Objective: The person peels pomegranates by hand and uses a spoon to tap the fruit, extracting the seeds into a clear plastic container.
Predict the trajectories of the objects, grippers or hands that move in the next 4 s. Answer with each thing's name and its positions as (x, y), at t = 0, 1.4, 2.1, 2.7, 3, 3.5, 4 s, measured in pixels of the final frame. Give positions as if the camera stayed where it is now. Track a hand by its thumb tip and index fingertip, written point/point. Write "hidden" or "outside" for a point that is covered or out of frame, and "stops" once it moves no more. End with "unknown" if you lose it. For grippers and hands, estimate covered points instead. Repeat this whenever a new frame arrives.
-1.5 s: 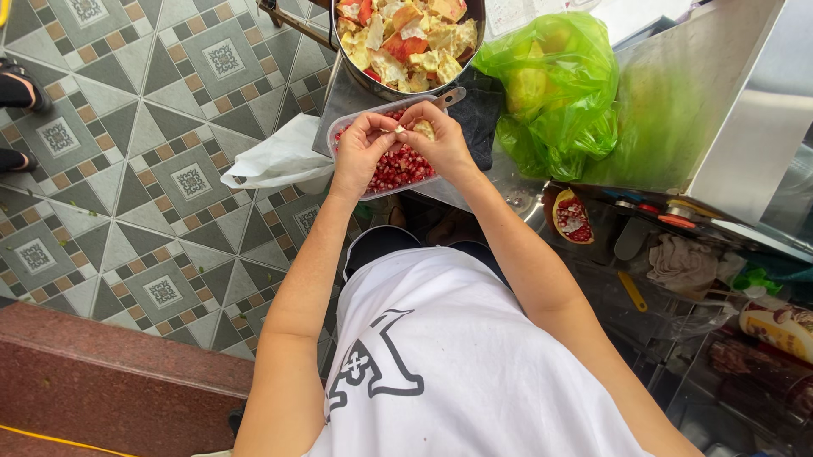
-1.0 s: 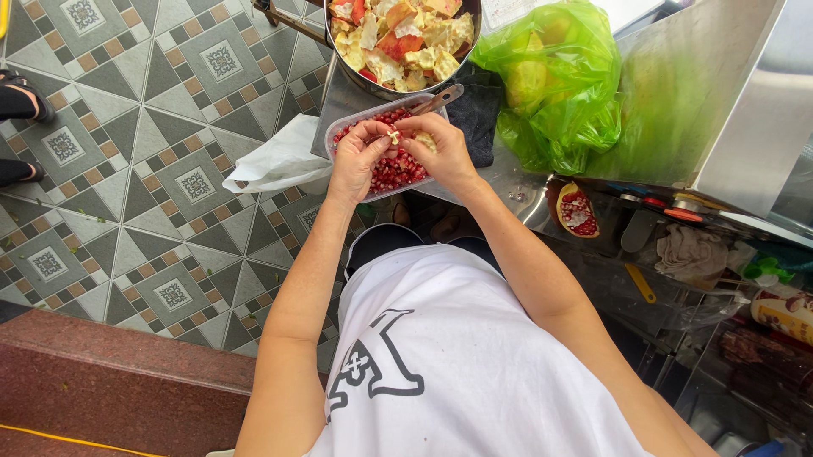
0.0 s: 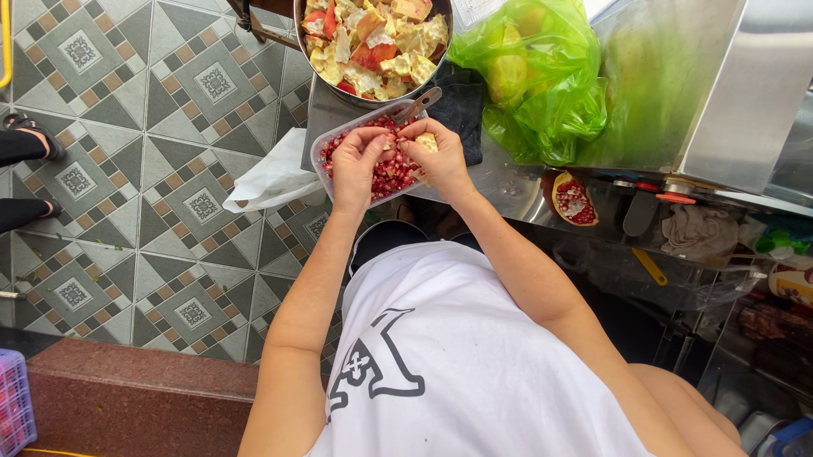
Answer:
pomegranate piece with pale pith: (414, 142) (393, 138) (391, 148) (394, 135) (399, 135) (407, 137) (411, 133)
left hand: (381, 136)/(384, 130) (391, 166)/(383, 134) (381, 166)/(391, 140) (382, 152)/(379, 120) (394, 150)/(381, 136) (400, 160)/(383, 155) (399, 156)/(387, 141)
right hand: (402, 146)/(403, 140) (390, 129)/(395, 129) (394, 148)/(397, 139) (410, 126)/(419, 131) (414, 122)/(420, 131) (415, 134)/(423, 130) (421, 128)/(428, 130)

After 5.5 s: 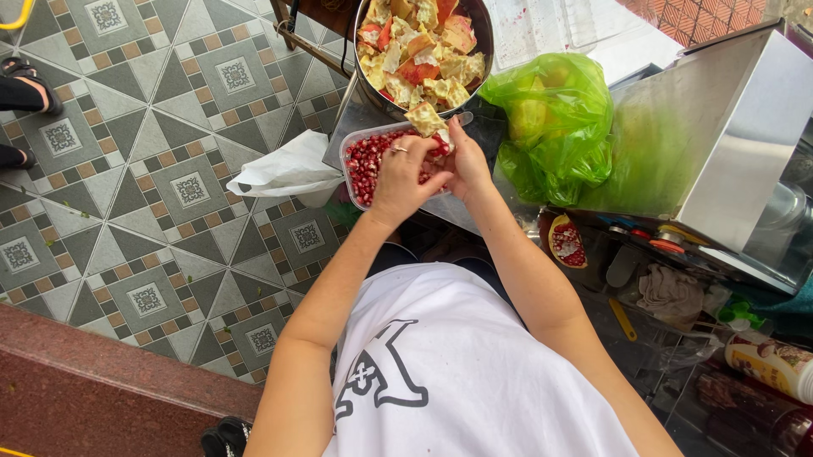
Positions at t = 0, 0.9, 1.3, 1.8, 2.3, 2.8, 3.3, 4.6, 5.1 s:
pomegranate piece with pale pith: (431, 132) (427, 138) (423, 138) (417, 137) (425, 138) (420, 127) (423, 127) (418, 155) (421, 152)
left hand: (443, 172)/(430, 144) (428, 146)/(426, 133) (428, 152)/(419, 133) (434, 148)/(420, 135) (425, 146)/(421, 136) (434, 154)/(428, 129) (420, 163)/(403, 147) (424, 160)/(412, 150) (427, 167)/(418, 143)
right hand: (455, 120)/(434, 130) (443, 127)/(433, 131) (442, 127)/(438, 139) (440, 131)/(430, 145) (444, 128)/(430, 142) (441, 125)/(436, 134) (441, 122)/(440, 129) (422, 150)/(422, 139) (436, 150)/(421, 137)

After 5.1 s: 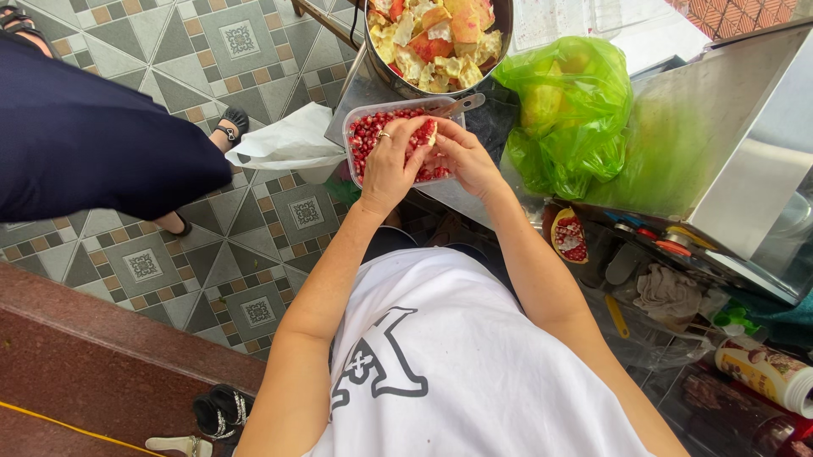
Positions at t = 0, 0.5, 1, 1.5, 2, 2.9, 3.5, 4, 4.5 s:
pomegranate piece with pale pith: (424, 136) (426, 145) (424, 137) (420, 136) (433, 137) (445, 130) (448, 131) (439, 136) (433, 143)
left hand: (430, 151)/(422, 126) (429, 153)/(429, 127) (427, 140)/(424, 122) (410, 124)/(414, 124) (430, 141)/(425, 128) (406, 134)/(420, 128) (408, 153)/(423, 135) (426, 149)/(430, 133) (431, 146)/(426, 139)
right hand: (440, 135)/(425, 120) (431, 146)/(416, 137) (431, 142)/(420, 133) (426, 140)/(421, 133) (442, 141)/(433, 131) (450, 134)/(441, 127) (446, 137)/(445, 130) (447, 136)/(451, 138) (442, 142)/(441, 146)

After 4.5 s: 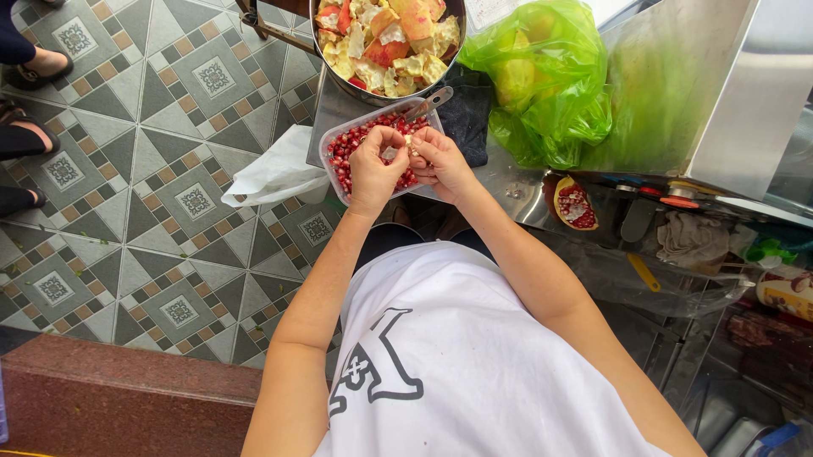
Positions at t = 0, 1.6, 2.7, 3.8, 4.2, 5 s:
clear plastic container of pomegranate seeds: (381, 151) (381, 151) (381, 151) (381, 156) (364, 256) (306, 409)
metal spoon: (426, 105) (426, 105) (426, 105) (370, 143) (350, 228) (256, 408)
left hand: (405, 146)/(398, 141) (359, 37)/(356, 28) (361, 53)/(342, 34) (366, 195)/(340, 186) (375, 281)/(353, 274) (341, 406)/(333, 398)
right hand: (416, 139)/(417, 143) (442, 78)/(440, 65) unknown

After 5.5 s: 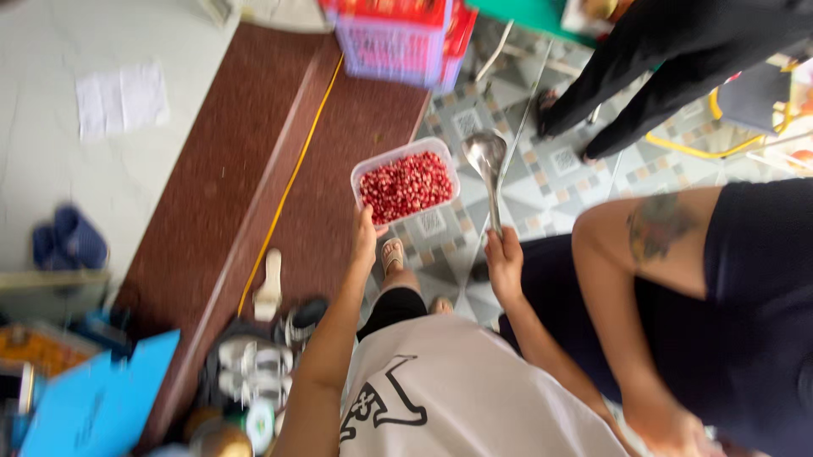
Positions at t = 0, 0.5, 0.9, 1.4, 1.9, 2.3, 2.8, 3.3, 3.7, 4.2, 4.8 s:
clear plastic container of pomegranate seeds: (405, 183) outside outside outside (619, 121) (555, 251) (519, 364) (499, 412) (497, 399) (464, 445) (464, 445)
metal spoon: (489, 178) (561, 165) (554, 180) (514, 183) (418, 206) (382, 245) (449, 415) outside outside stops
left hand: (368, 203)/(367, 192) outside outside outside (646, 88)/(652, 99) (593, 232)/(588, 235) (546, 355)/(549, 353) (523, 412)/(524, 405) (521, 415)/(521, 401) outside outside
right hand: (491, 235)/(487, 235) (529, 214)/(526, 214) (510, 217)/(509, 217) (464, 199)/(464, 203) (385, 181)/(380, 185) (361, 207)/(357, 210) (418, 373)/(418, 372) outside outside outside outside

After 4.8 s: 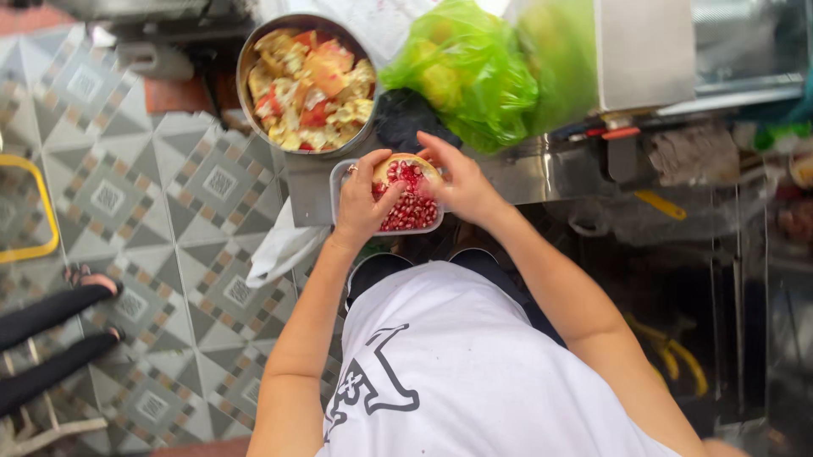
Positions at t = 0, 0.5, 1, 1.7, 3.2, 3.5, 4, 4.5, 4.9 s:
pomegranate wedge with exposed red seeds: (405, 174) (338, 202) (337, 200) (338, 200) (365, 192) (372, 189) (385, 165) (400, 159) (408, 161)
left hand: (405, 182)/(387, 151) (321, 202)/(333, 195) (310, 198)/(330, 192) (317, 184)/(329, 190) (352, 205)/(333, 184) (355, 203)/(337, 190) (399, 220)/(387, 212) (462, 172)/(456, 165) (462, 221)/(456, 215)
right hand: (418, 182)/(415, 142) (339, 195)/(349, 192) (336, 220)/(341, 196) (351, 217)/(336, 196) (350, 197)/(345, 185) (353, 198)/(361, 183) (357, 173)/(355, 161) (376, 137)/(367, 137) (386, 148)/(376, 143)

